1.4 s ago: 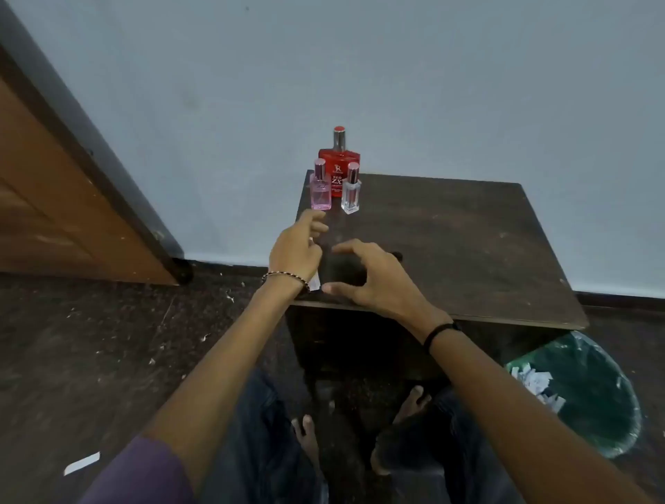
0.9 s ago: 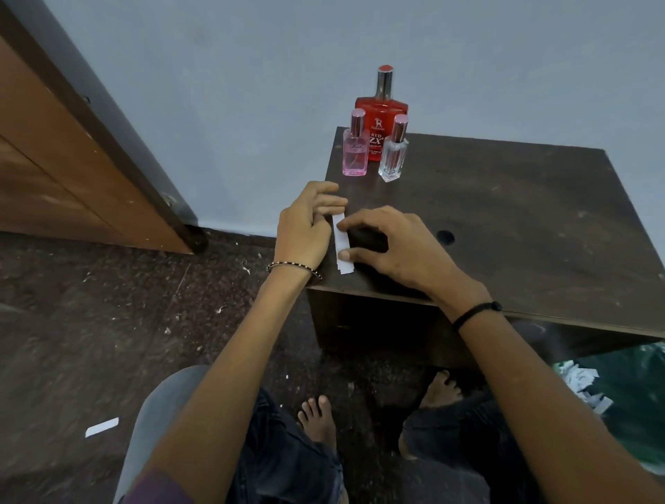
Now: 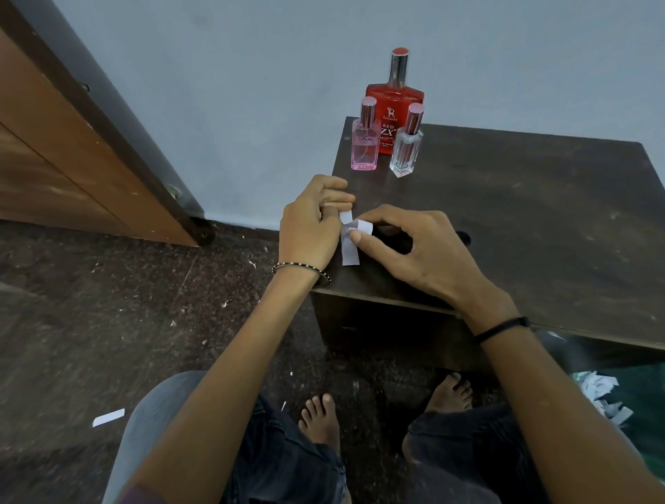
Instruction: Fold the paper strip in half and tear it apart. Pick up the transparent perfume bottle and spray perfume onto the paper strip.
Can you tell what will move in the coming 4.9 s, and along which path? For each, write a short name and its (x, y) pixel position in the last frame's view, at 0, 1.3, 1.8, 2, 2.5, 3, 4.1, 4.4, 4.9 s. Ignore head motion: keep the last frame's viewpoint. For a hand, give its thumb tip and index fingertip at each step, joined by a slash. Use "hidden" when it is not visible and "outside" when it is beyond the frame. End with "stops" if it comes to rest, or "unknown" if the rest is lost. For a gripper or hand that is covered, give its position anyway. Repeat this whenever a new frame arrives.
white paper strip: (359, 227) (355, 220) (365, 188) (368, 183) (376, 182) (377, 185) (415, 187) (389, 207) (391, 213)
white paper strip: (349, 247) (349, 247) (352, 237) (352, 238) (349, 240) (350, 243) (351, 207) stops
left hand: (323, 207)/(342, 185) (346, 219)/(347, 192) (352, 214)/(336, 175) (351, 215)/(335, 190) (348, 211)/(337, 206) (346, 213)/(339, 209) (366, 180)/(368, 179) (393, 186)/(381, 169) (388, 188)/(395, 182)
right hand: (357, 230)/(354, 224) (361, 222)/(358, 211) (356, 193)/(348, 199) (356, 191)/(355, 198) (366, 192)/(365, 201) (369, 192)/(365, 201) (401, 188)/(395, 173) (413, 198)/(398, 175) (395, 143)/(413, 142)

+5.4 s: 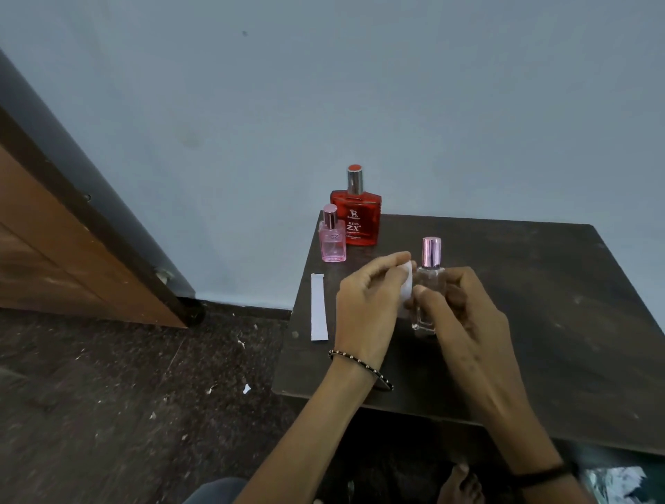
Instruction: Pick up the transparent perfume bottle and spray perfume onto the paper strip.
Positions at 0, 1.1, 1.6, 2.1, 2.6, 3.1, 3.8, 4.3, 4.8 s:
clear perfume bottle: (427, 295) (491, 308) (462, 305) (448, 309) (446, 311) (459, 311) (471, 311) (464, 313) (515, 307)
metallic pink bottle cap: (431, 251) (421, 245) (425, 252) (420, 254) (421, 259) (417, 256) (436, 255) (441, 259) (441, 257)
white paper strip: (406, 288) (425, 282) (427, 290) (423, 286) (425, 289) (426, 287) (442, 287) (446, 288) (452, 292)
left hand: (401, 265)/(414, 254) (428, 243)/(435, 252) (432, 251)/(434, 263) (428, 251)/(433, 268) (429, 257)/(434, 273) (425, 255)/(429, 269) (444, 252)/(449, 268) (449, 257)/(457, 276) (449, 256)/(454, 270)
right hand: (421, 290)/(422, 282) (466, 285)/(459, 272) (442, 295)/(441, 262) (419, 302)/(426, 268) (420, 303)/(427, 276) (432, 303)/(435, 274) (446, 303)/(447, 273) (442, 308)/(443, 273) (483, 300)/(512, 283)

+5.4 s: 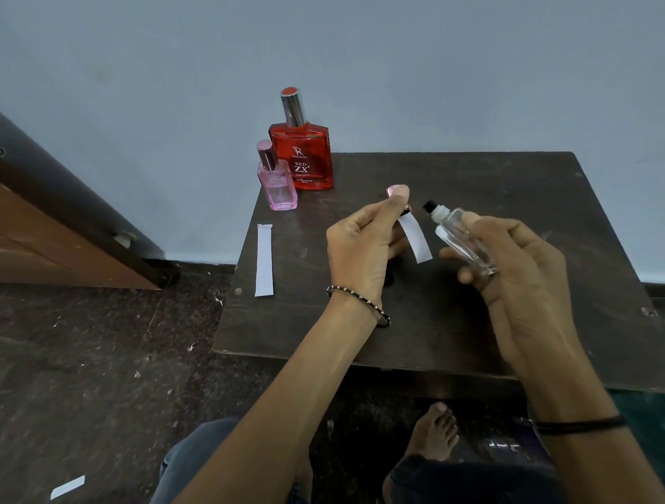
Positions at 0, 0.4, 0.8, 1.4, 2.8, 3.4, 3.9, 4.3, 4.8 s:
clear perfume bottle: (464, 242) (454, 236) (435, 240) (437, 234) (467, 209) (421, 154) (391, 153) stops
metallic pink bottle cap: (399, 197) (390, 194) (397, 196) (421, 186) (469, 154) (441, 110) (395, 122) stops
white paper strip: (416, 236) (409, 238) (411, 241) (420, 233) (393, 202) (390, 199) stops
left hand: (406, 196)/(409, 210) (399, 193)/(406, 208) (403, 193)/(413, 209) (413, 188)/(420, 204) (388, 181)/(391, 176) (393, 198)/(382, 187) (387, 195)/(379, 193) (364, 185)/(371, 182) (291, 193)/(301, 196)
right hand: (468, 218)/(465, 219) (440, 233)/(449, 221) (429, 233)/(439, 220) (434, 222)/(438, 218) (473, 200)/(476, 193) (416, 145)/(436, 141) (380, 152)/(405, 151) (414, 173)/(436, 165) (314, 243)/(327, 244)

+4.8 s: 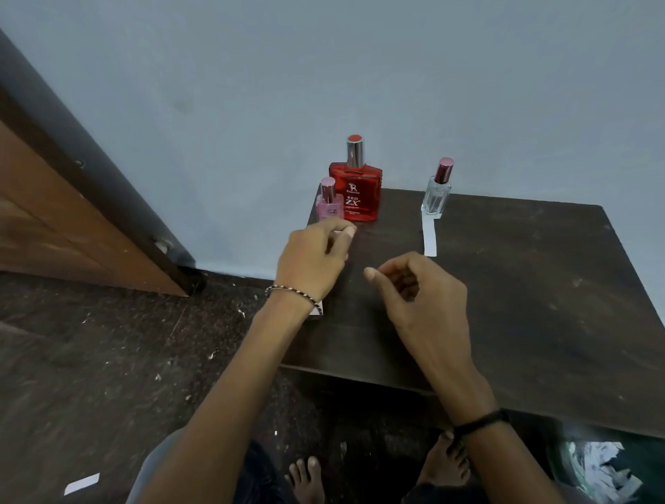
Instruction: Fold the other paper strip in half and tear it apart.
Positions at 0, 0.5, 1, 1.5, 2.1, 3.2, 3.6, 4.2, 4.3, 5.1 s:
white paper strip: (318, 308) (318, 308) (318, 308) (332, 271) (367, 255) (336, 254) (351, 246) (386, 229) (378, 234) (332, 279)
white paper strip: hidden hidden hidden (319, 287) (316, 288) hidden hidden (337, 285) stops
left hand: (347, 225)/(354, 227) (288, 257)/(324, 244) (291, 254)/(322, 243) (311, 270)/(326, 260) (324, 277)/(338, 270) (327, 283)/(333, 271) (329, 272)/(336, 259) (332, 260)/(337, 264) (321, 250)/(332, 263) (328, 257)/(327, 253)
right hand: (368, 272)/(379, 274) (309, 313)/(309, 269) (313, 290)/(315, 279) (332, 276)/(334, 272) (387, 244)/(391, 244) (343, 256)/(342, 263) (347, 249)/(349, 262) (376, 233)/(381, 232) (371, 237)/(373, 229) (355, 243)/(363, 234)

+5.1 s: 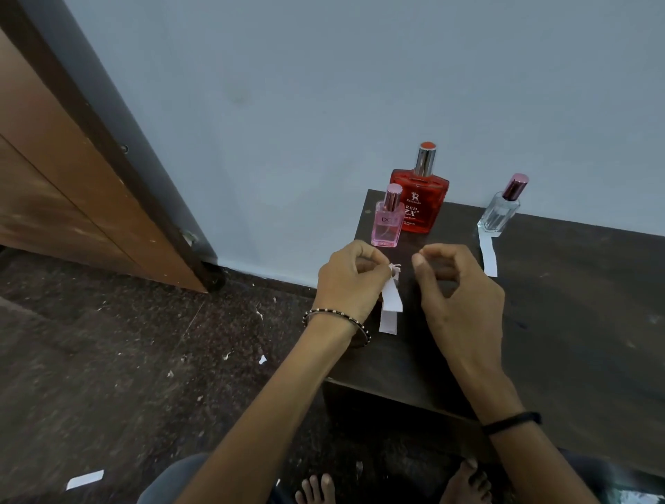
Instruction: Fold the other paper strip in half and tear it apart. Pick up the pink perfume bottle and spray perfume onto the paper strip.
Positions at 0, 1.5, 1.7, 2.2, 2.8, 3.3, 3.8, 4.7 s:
pink perfume bottle: (387, 227) (531, 307) (544, 317) (550, 304) (525, 313) (526, 314) (583, 304) (529, 288)
metallic pink bottle cap: (392, 196) (531, 254) (499, 233) (482, 227) (507, 244) (507, 246) (500, 241) (510, 244)
white paper strip: (392, 292) hidden (503, 273) (496, 267) (507, 276) (509, 277) (509, 281) (508, 299)
left hand: (386, 269)/(386, 264) (540, 247)/(531, 263) (511, 225)/(515, 243) (492, 222)/(489, 236) (519, 242)/(510, 253) (519, 244)/(513, 256) (510, 235)/(508, 248) (509, 242)/(512, 253)
right hand: (419, 256)/(426, 247) (514, 294)/(531, 290) (514, 302)/(531, 300) (564, 271)/(531, 250) (498, 308)/(516, 263) (496, 308)/(515, 266) (560, 300)/(591, 277) (544, 290)/(547, 263)

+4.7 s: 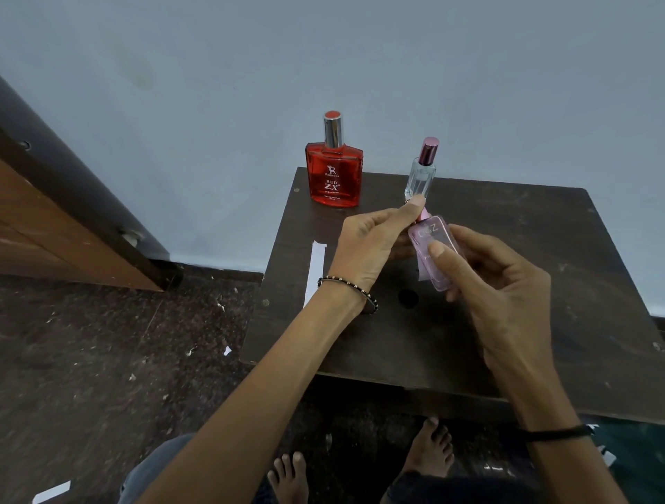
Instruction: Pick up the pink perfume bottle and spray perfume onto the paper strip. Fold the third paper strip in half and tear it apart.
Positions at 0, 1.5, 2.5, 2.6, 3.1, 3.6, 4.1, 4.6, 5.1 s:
pink perfume bottle: (437, 250) (539, 235) (540, 233) (533, 228) (480, 169) (469, 176) stops
metallic pink bottle cap: (419, 209) (547, 181) (550, 180) (545, 177) (492, 135) (484, 146) stops
white paper strip: (423, 264) (459, 233) (463, 225) (461, 221) stops
left hand: (418, 207)/(424, 217) (455, 223)/(454, 219) (470, 257)/(461, 243) (469, 252)/(458, 237) (460, 242)/(457, 222) (455, 242)/(458, 222) (408, 239)/(422, 227) (291, 269)/(325, 233) (284, 259)/(308, 233)
right hand: (444, 251)/(451, 224) (553, 238)/(557, 222) (546, 238)/(555, 221) (535, 233)/(550, 214) (470, 178)/(486, 157) (466, 199)/(480, 167) (466, 267)/(481, 230) (314, 322)/(324, 266) (298, 304)/(298, 289)

